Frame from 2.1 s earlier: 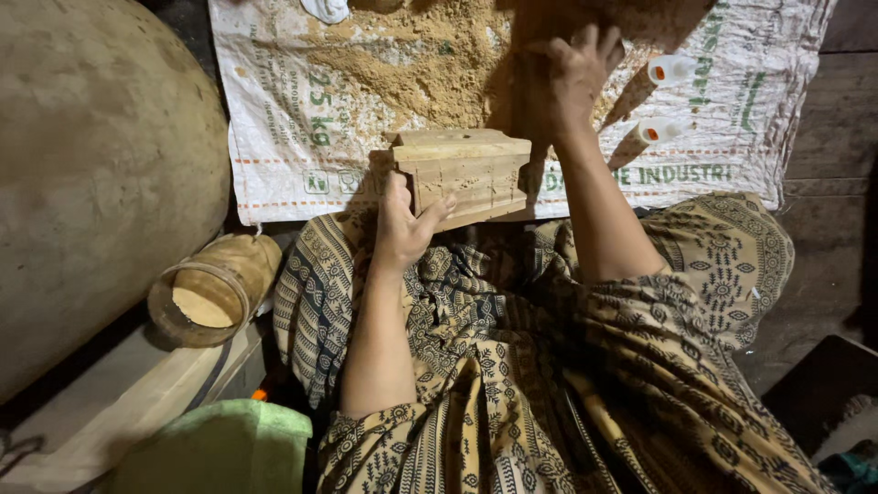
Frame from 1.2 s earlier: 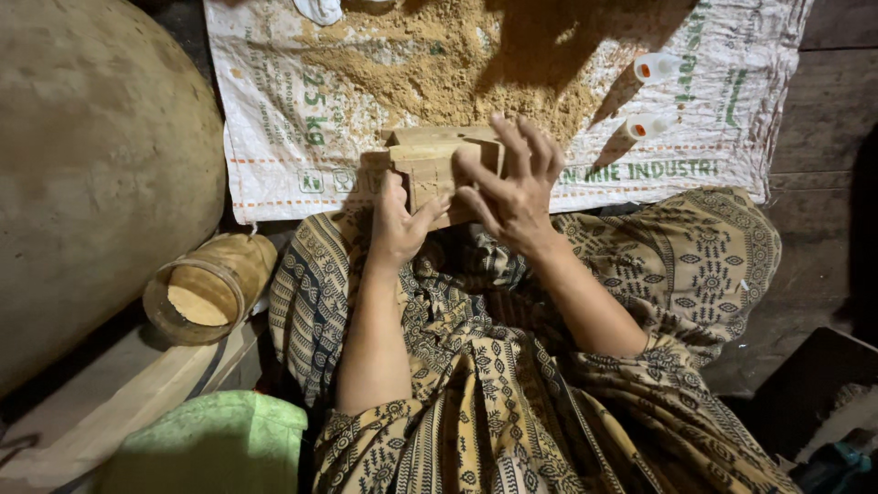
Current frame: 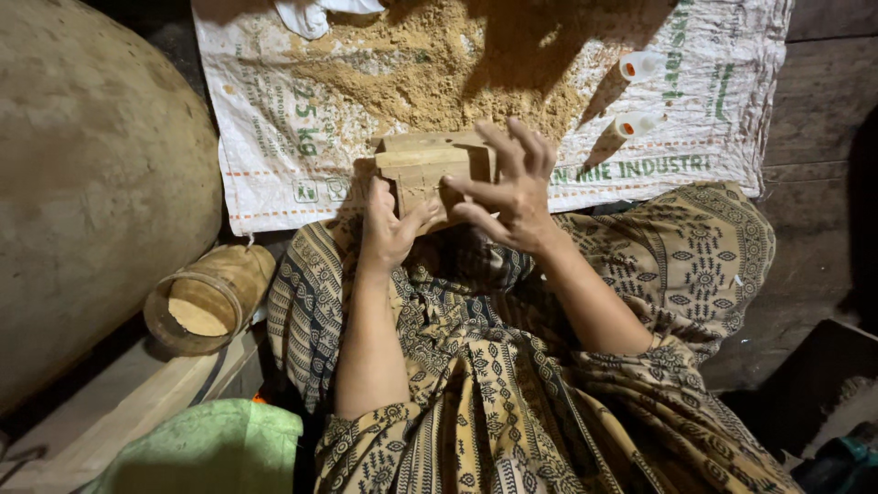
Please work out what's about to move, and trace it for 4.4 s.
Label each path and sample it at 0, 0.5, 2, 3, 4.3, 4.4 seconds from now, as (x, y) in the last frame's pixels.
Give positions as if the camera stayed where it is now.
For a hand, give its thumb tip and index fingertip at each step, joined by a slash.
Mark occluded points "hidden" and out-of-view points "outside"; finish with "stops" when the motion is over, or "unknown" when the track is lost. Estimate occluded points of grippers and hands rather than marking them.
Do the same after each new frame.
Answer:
right hand: (453, 206)/(447, 182) (474, 190)/(470, 165) (438, 187)/(438, 175) (445, 199)/(439, 165) (613, 137)/(660, 122) (618, 121)/(641, 123)

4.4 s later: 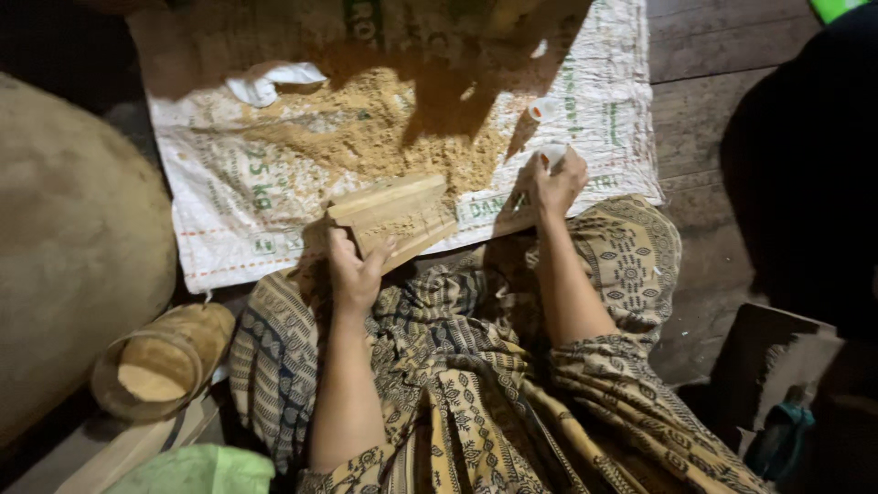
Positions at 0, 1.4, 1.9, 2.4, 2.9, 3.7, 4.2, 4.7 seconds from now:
small white glue bottle: (551, 156) (375, 238) (370, 241) (365, 240) (382, 231) (414, 219) (429, 213) (441, 208)
left hand: (394, 240)/(365, 218) (325, 248)/(358, 203) (324, 238)/(355, 207) (327, 237)/(350, 208) (337, 244)/(356, 199) (340, 248)/(367, 221) (343, 252)/(360, 222) (340, 254)/(359, 220)
right hand: (538, 154)/(556, 154) (392, 241)/(386, 231) (386, 242)/(381, 235) (383, 240)/(373, 240) (402, 231)/(392, 232) (430, 225)/(419, 222) (437, 215)/(430, 215) (450, 212)/(438, 208)

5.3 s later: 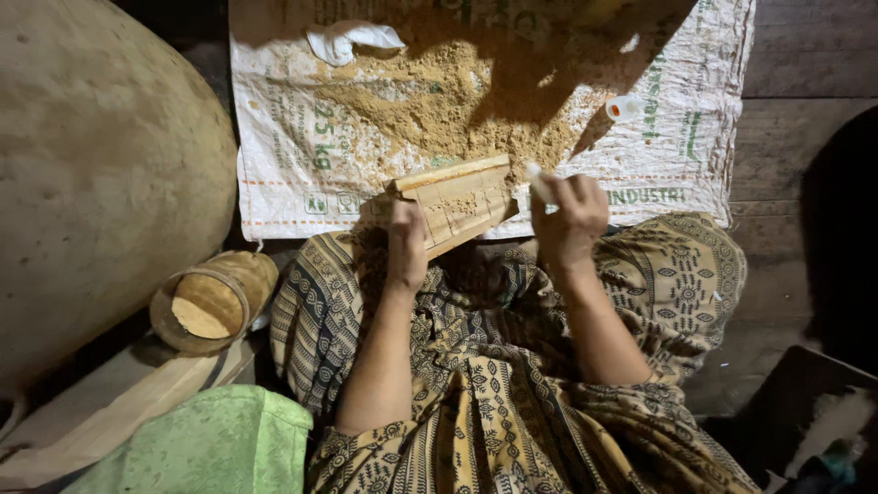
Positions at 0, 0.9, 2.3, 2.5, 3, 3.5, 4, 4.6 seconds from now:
small wooden box: (453, 206) (374, 126) (409, 169) (409, 171) (406, 171) (345, 160) (368, 158) (417, 174)
small white glue bottle: (543, 187) (601, 174) (463, 220) (456, 220) (613, 172) (604, 173) (595, 174) (595, 174)
left hand: (413, 217)/(410, 195) (412, 175)/(393, 163) (398, 193)/(379, 191) (409, 193)/(375, 180) (389, 197)/(362, 182) (340, 182)/(333, 192) (336, 173)/(336, 163) (360, 170)/(373, 156)
right hand: (541, 181)/(545, 182) (572, 176)/(583, 175) (456, 226)/(458, 211) (456, 228)/(454, 212) (590, 167)/(606, 157) (560, 163)/(574, 150) (495, 168)/(498, 166) (469, 204)/(480, 204)

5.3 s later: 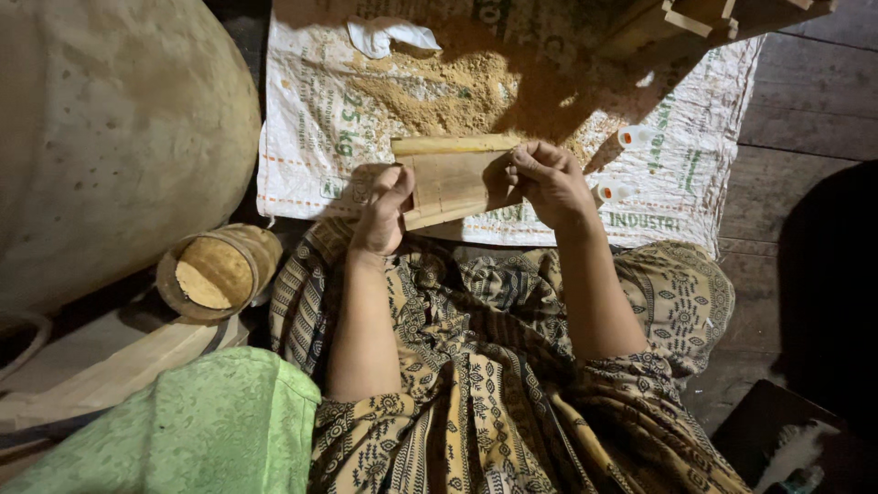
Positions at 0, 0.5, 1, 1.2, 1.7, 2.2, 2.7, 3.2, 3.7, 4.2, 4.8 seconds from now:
small wooden box: (458, 180) (436, 161) (440, 159) (441, 159) (444, 158) (445, 158) (433, 152) stops
left hand: (409, 173)/(412, 189) (405, 157)/(406, 179) (414, 165)/(414, 187) (413, 163)/(416, 184) (415, 162)/(416, 189) (419, 165)/(421, 190) (407, 162)/(412, 186) (409, 159)/(414, 181) (402, 162)/(406, 183) (407, 158)/(411, 184) (397, 156)/(403, 172)
right hand: (519, 150)/(519, 155) (506, 182)/(512, 182) (498, 178)/(506, 174) (495, 180)/(509, 174) (500, 188)/(514, 174) (498, 177)/(507, 169) (470, 195)/(474, 170) (455, 207)/(456, 184) (474, 192)/(482, 164) (453, 212)/(457, 181) (527, 173)/(533, 163)

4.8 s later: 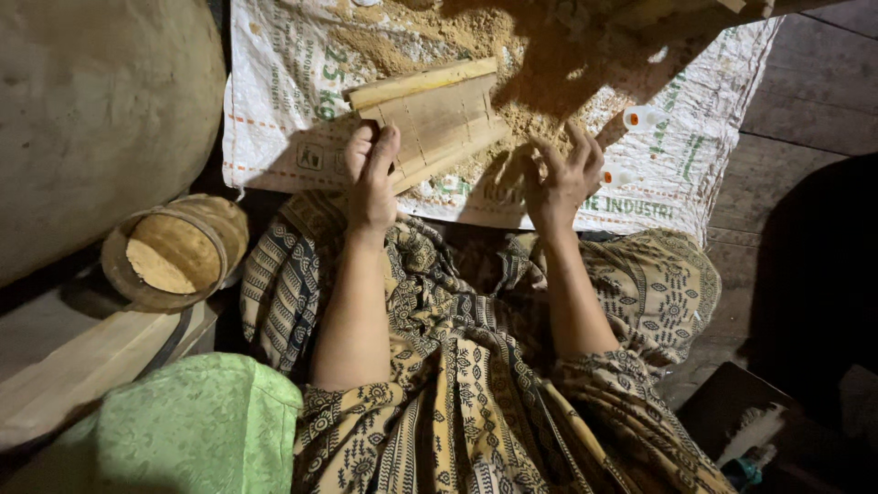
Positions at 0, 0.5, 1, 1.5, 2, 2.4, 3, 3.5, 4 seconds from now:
small wooden box: (431, 123) (439, 128) (446, 132) (439, 129) (442, 132) (444, 134) (448, 132) (424, 118) (426, 120)
left hand: (391, 129)/(396, 147) (396, 130)/(403, 150) (408, 130)/(412, 152) (403, 127)/(406, 145) (401, 130)/(410, 142) (405, 128)/(414, 144) (408, 128)/(413, 147) (383, 118)/(387, 134) (382, 118)/(388, 135)
right hand: (527, 151)/(534, 141) (507, 144)/(508, 142) (463, 149)/(465, 147) (432, 201)/(435, 166) (447, 194)/(456, 160) (426, 202)/(432, 162) (417, 201)/(422, 167) (510, 145)/(508, 140) (492, 156)/(495, 153)

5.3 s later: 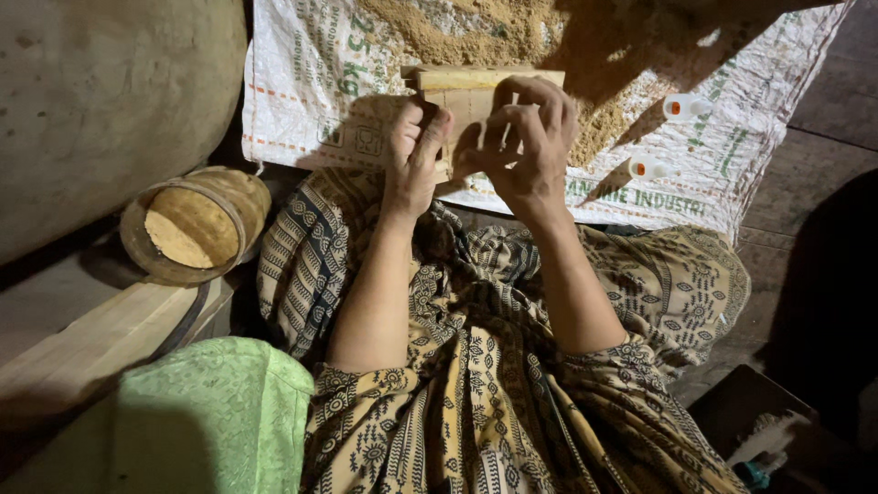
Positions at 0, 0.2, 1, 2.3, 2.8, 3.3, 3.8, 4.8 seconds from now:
small wooden box: (483, 121) (486, 123) (452, 100) (479, 116) stops
left hand: (444, 118)/(441, 136) (449, 116)/(450, 129) (409, 106)/(414, 109) (456, 104)/(452, 117) (450, 113)/(449, 120) (448, 103)/(449, 124) (449, 107)/(450, 125) (444, 113)/(446, 125)
right hand: (455, 150)/(499, 116) (435, 164)/(486, 115) (584, 101)/(589, 91) (454, 164)/(484, 145) (448, 161)/(479, 138) (473, 133)/(491, 134) (497, 134)/(526, 125) (539, 143)/(553, 125)

